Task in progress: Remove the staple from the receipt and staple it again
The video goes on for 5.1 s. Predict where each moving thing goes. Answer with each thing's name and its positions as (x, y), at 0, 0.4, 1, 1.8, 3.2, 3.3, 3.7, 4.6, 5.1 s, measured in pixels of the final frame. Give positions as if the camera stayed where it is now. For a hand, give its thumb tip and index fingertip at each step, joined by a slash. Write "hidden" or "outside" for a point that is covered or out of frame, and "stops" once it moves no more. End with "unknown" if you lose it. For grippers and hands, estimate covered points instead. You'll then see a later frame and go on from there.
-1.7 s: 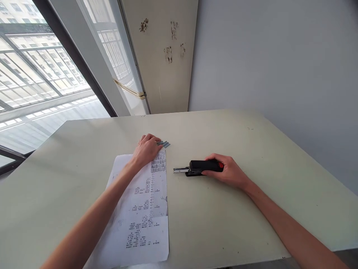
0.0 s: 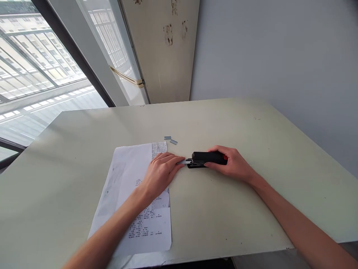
black stapler with red button: (208, 159) (210, 163) (202, 174) (201, 173) (203, 170) (203, 170) (202, 172) (190, 178) (191, 178)
printed paper receipt: (138, 197) (138, 197) (138, 197) (148, 207) (152, 216) (150, 216) (158, 217) (162, 224) (163, 224)
strip of staples: (183, 162) (183, 172) hidden hidden hidden hidden hidden hidden hidden
left hand: (183, 164)/(186, 160) (182, 176)/(181, 174) (194, 185)/(187, 175) (157, 146)/(150, 154) (161, 153)/(163, 149) (165, 167)/(168, 161) (185, 217)/(194, 191) (188, 214)/(193, 189) unknown
right hand: (205, 164)/(207, 158) (206, 168)/(207, 160) (200, 180)/(201, 172) (200, 180)/(202, 170) (199, 178)/(201, 168) (199, 179)/(200, 168) (197, 169)/(196, 163) (178, 158)/(174, 158) (181, 157)/(177, 156)

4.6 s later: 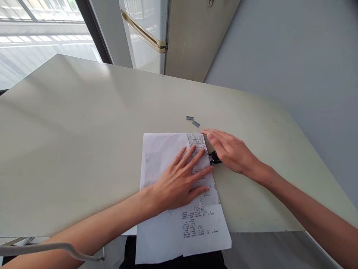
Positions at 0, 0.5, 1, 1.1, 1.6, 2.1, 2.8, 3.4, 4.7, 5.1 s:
black stapler with red button: (215, 158) (215, 158) (214, 158) (214, 158) (213, 158) (213, 158) (212, 160) (226, 152) (235, 142) (233, 142)
printed paper receipt: (179, 196) (179, 195) (180, 195) (180, 195) (180, 195) (180, 195) (179, 199) (162, 192) (151, 166) (150, 162)
right hand: (209, 136)/(198, 136) (211, 136)/(200, 135) (210, 137)/(199, 136) (210, 137)/(199, 136) (208, 137)/(198, 136) (207, 137)/(198, 136) (208, 137)/(199, 128) (229, 155)/(227, 148) (235, 146)/(235, 140) (234, 146)/(235, 140)

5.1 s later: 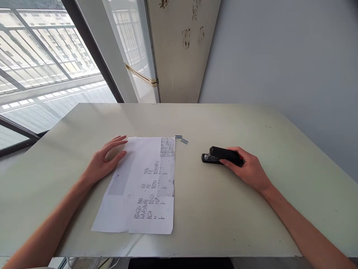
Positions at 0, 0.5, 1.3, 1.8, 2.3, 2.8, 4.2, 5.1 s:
black stapler with red button: (222, 156) (221, 155) (230, 148) (256, 136) (239, 132) (196, 158) (193, 162) (177, 173)
printed paper receipt: (142, 182) (141, 183) (176, 211) (248, 184) (280, 171) (265, 171) stops
left hand: (128, 155)/(131, 145) (137, 173)/(138, 154) (164, 206)/(170, 178) (243, 164)/(241, 150) (254, 191)/(262, 174) (157, 146)/(152, 162) (157, 141)/(165, 149) (152, 147)/(153, 148)
right hand: (221, 160)/(224, 154) (221, 160)/(223, 153) (231, 152)/(230, 148) (257, 139)/(256, 135) (240, 136)/(241, 132) (196, 162)/(198, 156) (196, 165)/(196, 160) (177, 165)/(174, 173)

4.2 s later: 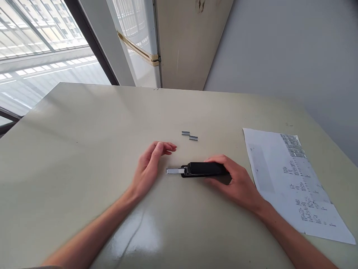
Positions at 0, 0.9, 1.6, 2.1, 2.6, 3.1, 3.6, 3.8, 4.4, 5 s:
black stapler with red button: (205, 170) (187, 187) (203, 170) (204, 157) (179, 133) (179, 123) stops
strip of staples: (173, 171) hidden hidden hidden (147, 155) (161, 163) (298, 156) (319, 164) (330, 165) (326, 172)
left hand: (161, 143)/(172, 153) (154, 148)/(155, 150) (166, 162)/(174, 151) (153, 149)/(168, 161) (147, 140)/(159, 147) (153, 143)/(179, 148) (156, 138)/(180, 146) (160, 140)/(179, 147) (157, 132)/(172, 132) (141, 134)/(151, 131)
right hand: (208, 174)/(207, 166) (188, 177)/(183, 184) (203, 173)/(206, 160) (203, 161)/(205, 150) (180, 135)/(178, 127) (162, 168)/(163, 162) (298, 159)/(296, 159) (320, 165)/(317, 166) (325, 168)/(325, 164) (300, 176)/(288, 165)

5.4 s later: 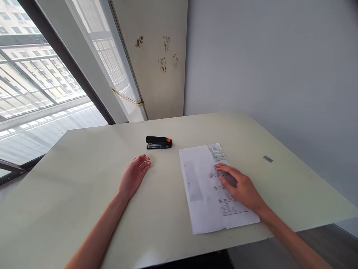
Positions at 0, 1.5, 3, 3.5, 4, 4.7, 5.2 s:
black stapler with red button: (159, 143) (158, 144) (185, 163) stops
printed paper receipt: (214, 187) (147, 205) (143, 199) stops
left hand: (141, 159)/(145, 159) (142, 172)/(141, 162) (134, 169)/(131, 160) (134, 169)/(132, 160) (135, 169)/(132, 160) (135, 170)/(133, 161) (150, 164)/(152, 156)
right hand: (221, 178)/(216, 172) (164, 148)/(165, 141) (199, 155)/(193, 159) (199, 155)/(192, 161) (198, 156)/(192, 161) (191, 166)/(190, 160) (191, 165)/(191, 161)

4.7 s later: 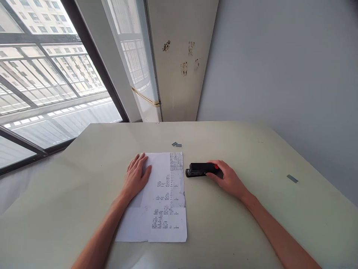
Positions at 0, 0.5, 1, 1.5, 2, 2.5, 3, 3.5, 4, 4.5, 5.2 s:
black stapler with red button: (204, 170) (203, 170) (204, 169) (204, 169) (203, 170) (203, 169) (206, 170) (209, 172) (209, 172) (209, 171) (215, 174)
strip of staples: (178, 146) (178, 146) (178, 149) (177, 153) hidden hidden hidden hidden (167, 169) (176, 172) (180, 175)
left hand: (150, 167)/(149, 158) (167, 164)/(169, 156) (179, 144)/(183, 146) (180, 154)/(181, 152) (170, 167)/(169, 164) (180, 173)/(178, 162) (193, 173)/(189, 172) (179, 177)/(176, 168) (167, 170)/(164, 169) (174, 175)/(171, 175) (177, 175)/(178, 176)
right hand: (209, 172)/(207, 165) (208, 171)/(207, 167) (208, 170)/(208, 165) (209, 171)/(208, 166) (219, 162)/(210, 164) (217, 162)/(211, 165) (210, 172)/(210, 166) (213, 174)/(213, 168) (214, 175)/(214, 169) (213, 174)/(214, 168) (219, 178)/(219, 172)

